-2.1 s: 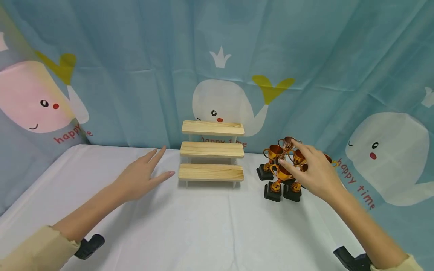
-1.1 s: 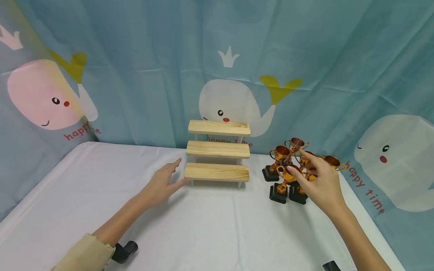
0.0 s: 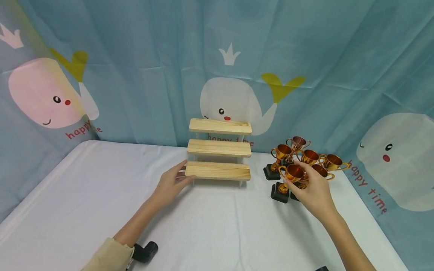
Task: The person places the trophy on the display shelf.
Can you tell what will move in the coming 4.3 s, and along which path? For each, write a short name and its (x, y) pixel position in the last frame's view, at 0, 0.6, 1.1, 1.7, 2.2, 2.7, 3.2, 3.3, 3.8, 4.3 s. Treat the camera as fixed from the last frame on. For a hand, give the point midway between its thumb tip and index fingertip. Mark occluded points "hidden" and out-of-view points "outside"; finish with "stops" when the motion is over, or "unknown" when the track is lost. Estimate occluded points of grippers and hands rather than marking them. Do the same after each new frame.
small gold trophy with black base: (286, 183) (286, 182) (285, 179) (281, 171) (278, 163) (273, 153) (266, 142) (264, 140) (256, 131) (245, 122)
right hand: (288, 173) (289, 174) (288, 170) (284, 161) (279, 152) (275, 143) (266, 131) (264, 129) (255, 117) (243, 108)

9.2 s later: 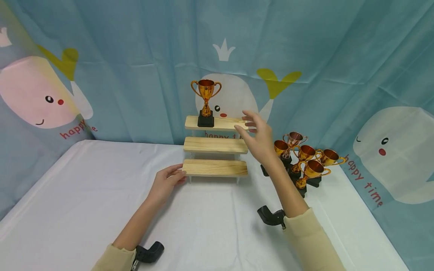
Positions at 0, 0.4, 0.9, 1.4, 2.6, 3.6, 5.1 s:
small gold trophy with black base: (276, 157) (276, 157) (276, 157) (276, 157) (276, 157) (267, 159) (266, 149)
right hand: (235, 118) (244, 126) (256, 130) (267, 130) (273, 138) (268, 144) (267, 132)

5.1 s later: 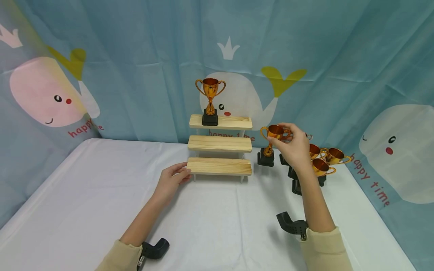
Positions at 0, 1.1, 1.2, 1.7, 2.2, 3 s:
small gold trophy with black base: (271, 145) (266, 117) (264, 114) (254, 105) (246, 102) (239, 103)
right hand: (271, 130) (267, 97) (265, 95) (254, 86) (244, 82) (237, 84)

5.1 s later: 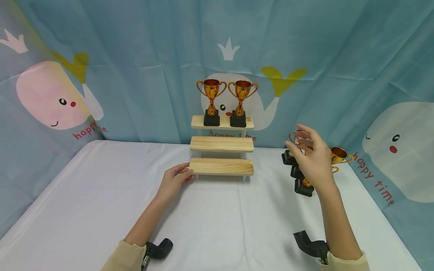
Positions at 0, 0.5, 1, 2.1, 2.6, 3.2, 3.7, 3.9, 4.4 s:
small gold trophy with black base: (309, 180) (309, 180) (309, 180) (312, 178) (309, 176) (297, 174) (293, 170) (291, 169) (288, 160)
right hand: (290, 133) (308, 140) (314, 149) (314, 164) (310, 160) (298, 160) (295, 156) (294, 154) (290, 144)

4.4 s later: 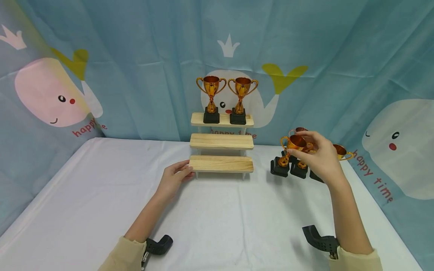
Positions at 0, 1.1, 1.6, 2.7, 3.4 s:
small gold trophy with black base: (288, 156) (268, 130) (254, 123) (227, 122) (215, 122)
right hand: (290, 142) (269, 113) (253, 106) (222, 104) (208, 104)

